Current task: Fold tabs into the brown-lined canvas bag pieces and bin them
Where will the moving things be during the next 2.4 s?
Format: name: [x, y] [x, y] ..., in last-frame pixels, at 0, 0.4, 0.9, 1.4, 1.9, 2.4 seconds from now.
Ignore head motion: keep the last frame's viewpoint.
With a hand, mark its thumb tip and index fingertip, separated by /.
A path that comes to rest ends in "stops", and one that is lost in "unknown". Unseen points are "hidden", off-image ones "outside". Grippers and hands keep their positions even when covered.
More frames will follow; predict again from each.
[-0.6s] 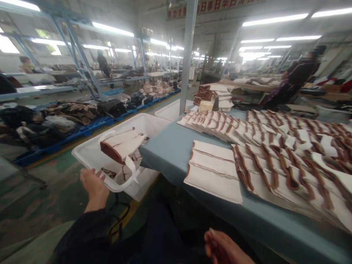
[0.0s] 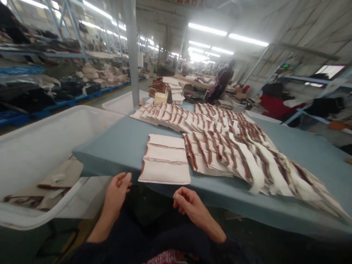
brown-lined canvas bag piece: [166, 158] [165, 162] [159, 187] [184, 217] [173, 237] [172, 233]
left hand: [131, 174]/[127, 176] [149, 162]/[147, 173] [163, 206]/[165, 201] [174, 210]/[177, 213] [174, 230]/[172, 248] [180, 238]/[180, 261]
right hand: [172, 193]/[175, 202] [179, 193]/[184, 184] [191, 211]/[180, 217] [195, 215]/[189, 219] [175, 257]/[177, 248] [174, 244]/[184, 240]

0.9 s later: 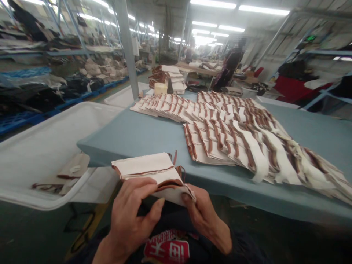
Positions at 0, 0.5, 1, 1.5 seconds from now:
brown-lined canvas bag piece: [151, 175] [176, 202] [165, 219] [161, 216]
left hand: [153, 192]/[153, 187] [165, 196]/[168, 198] [165, 213]/[164, 229] [169, 221]/[168, 240]
right hand: [182, 197]/[173, 203] [187, 201]/[183, 204] [167, 236]/[170, 229] [162, 225]/[174, 223]

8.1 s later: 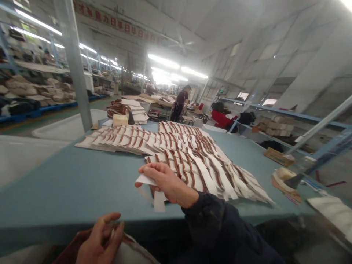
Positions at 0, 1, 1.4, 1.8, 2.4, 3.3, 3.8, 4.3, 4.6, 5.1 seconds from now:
brown-lined canvas bag piece: [113, 251] outside outside outside outside outside outside outside outside outside
white fabric tab strip: [151, 185] outside outside outside outside outside outside outside outside outside
left hand: [123, 221]/[119, 218] outside outside outside outside outside outside outside outside outside
right hand: [137, 163]/[139, 173] outside outside outside outside outside outside outside outside outside

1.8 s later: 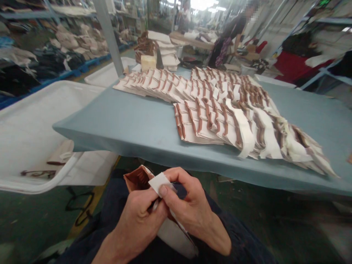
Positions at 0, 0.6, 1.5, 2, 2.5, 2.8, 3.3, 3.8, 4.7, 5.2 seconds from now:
brown-lined canvas bag piece: [162, 219] [156, 221] [145, 229] [139, 216] [138, 208] [132, 203] [133, 204] [132, 204] [130, 203] [130, 211]
white fabric tab strip: [163, 187] [158, 189] [152, 196] [151, 195] [154, 200] [141, 199] [140, 195] [139, 195] [134, 198] [137, 205]
left hand: [167, 193]/[163, 214] [155, 194]/[155, 203] [146, 201]/[138, 221] [124, 184]/[126, 211] [134, 203]/[139, 211] [132, 199]/[138, 206] [134, 200]/[137, 203] [129, 193]/[133, 207] [127, 196]/[128, 214] unknown
right hand: [161, 185]/[159, 188] [164, 184]/[155, 187] [135, 206]/[155, 203] [148, 189]/[156, 203] [150, 193]/[154, 210] [137, 193]/[136, 208] [136, 190]/[135, 204] [134, 191]/[134, 206] [126, 185]/[132, 194] unknown

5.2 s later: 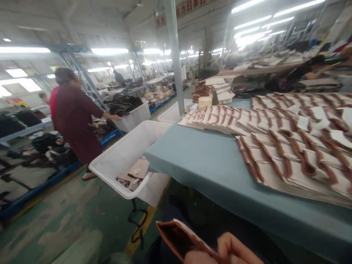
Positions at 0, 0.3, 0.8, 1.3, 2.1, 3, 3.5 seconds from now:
brown-lined canvas bag piece: [223, 256] [225, 263] outside outside outside outside outside
white fabric tab strip: [229, 253] [234, 260] outside outside outside outside outside

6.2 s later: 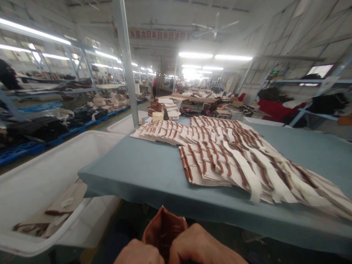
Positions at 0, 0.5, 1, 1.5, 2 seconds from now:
brown-lined canvas bag piece: [163, 235] [154, 237] outside [159, 262] [161, 263]

